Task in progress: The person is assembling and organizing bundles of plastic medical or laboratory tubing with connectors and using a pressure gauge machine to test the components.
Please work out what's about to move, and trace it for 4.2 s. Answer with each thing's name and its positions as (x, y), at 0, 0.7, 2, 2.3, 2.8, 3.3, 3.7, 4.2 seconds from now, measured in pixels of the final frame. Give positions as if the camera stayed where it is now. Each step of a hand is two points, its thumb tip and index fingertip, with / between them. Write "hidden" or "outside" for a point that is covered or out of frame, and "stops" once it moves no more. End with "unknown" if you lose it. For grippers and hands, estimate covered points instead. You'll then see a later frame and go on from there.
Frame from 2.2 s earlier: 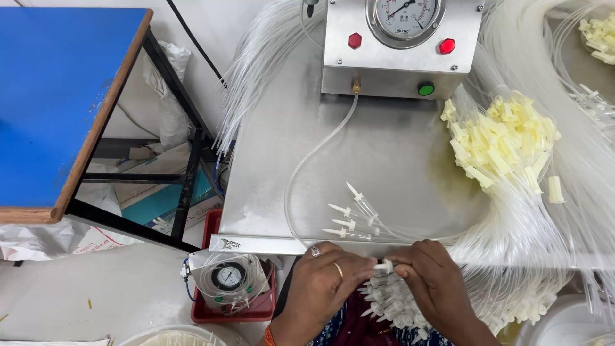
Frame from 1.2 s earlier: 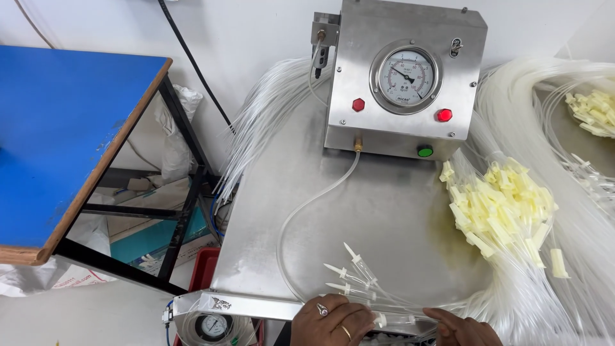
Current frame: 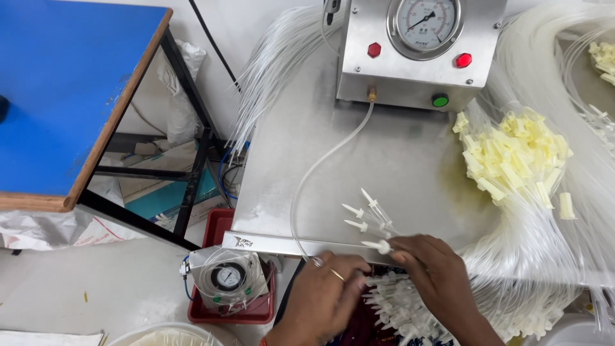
clear air test hose: (309, 173) (306, 163) (310, 164) (327, 177) (307, 171) (313, 169) (305, 162) (305, 159)
IV tube with white spike and drip chamber: (387, 248) (384, 263) (388, 283) (386, 300) hidden hidden hidden hidden
IV tube with white spike and drip chamber: (372, 229) (372, 229) (372, 229) (372, 229) (389, 247) (384, 268) (386, 261) (394, 264)
left hand: (362, 281)/(362, 268) (359, 261)/(359, 254) (364, 290)/(367, 280) (357, 316)/(361, 305) (357, 269)/(348, 257) (364, 275)/(361, 263) (365, 264)/(361, 257) (377, 264)/(369, 260)
right hand: (396, 254)/(394, 248) (434, 272)/(444, 273) (442, 246)/(440, 237) (378, 245)/(383, 239) (395, 255)/(389, 237) (393, 275)/(388, 259) (424, 269)/(430, 271) (439, 271)/(431, 257)

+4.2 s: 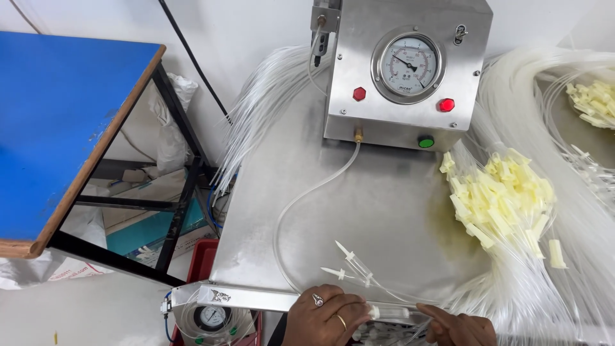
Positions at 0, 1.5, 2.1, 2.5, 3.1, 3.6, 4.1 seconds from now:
clear air test hose: (296, 200) (293, 214) (297, 212) (295, 205) (295, 204) (290, 214) (317, 232)
IV tube with white spike and drip chamber: (352, 277) (376, 302) (378, 321) (385, 316) (386, 314) (382, 328) outside
IV tube with white spike and drip chamber: (357, 264) (357, 264) (357, 264) (357, 264) (357, 264) (357, 264) (352, 293)
left hand: (370, 314)/(362, 309) (339, 321)/(334, 308) (350, 321)/(349, 310) (367, 318)/(359, 311) (367, 317)/(358, 311) (360, 328)/(358, 318) outside
right hand: (435, 316)/(426, 302) (382, 301)/(379, 291) (407, 316)/(411, 303) (436, 319)/(429, 295) (436, 322)/(425, 298) (432, 321)/(423, 304) (362, 291)/(367, 278)

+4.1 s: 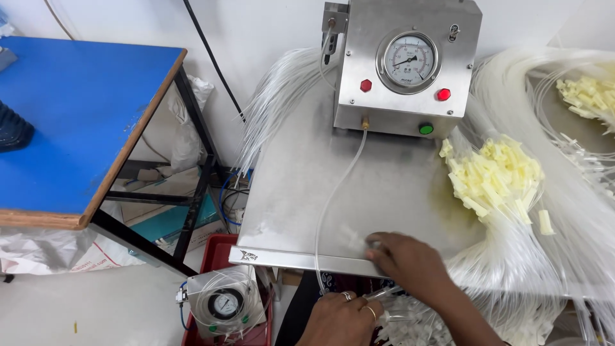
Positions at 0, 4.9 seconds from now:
clear air test hose: (330, 200) (299, 199)
IV tube with white spike and drip chamber: (363, 241) (386, 297)
left hand: (372, 319)/(367, 315) (361, 295)/(360, 296)

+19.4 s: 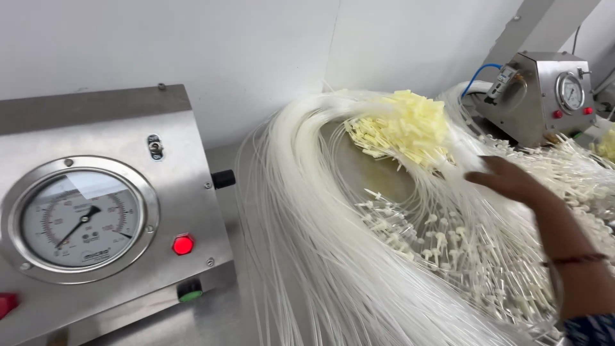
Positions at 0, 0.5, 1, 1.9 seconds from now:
tubing bundle with yellow connectors: (411, 125) (448, 122) (452, 143) outside
right hand: (468, 177)/(485, 158) (484, 170)/(509, 136) unknown

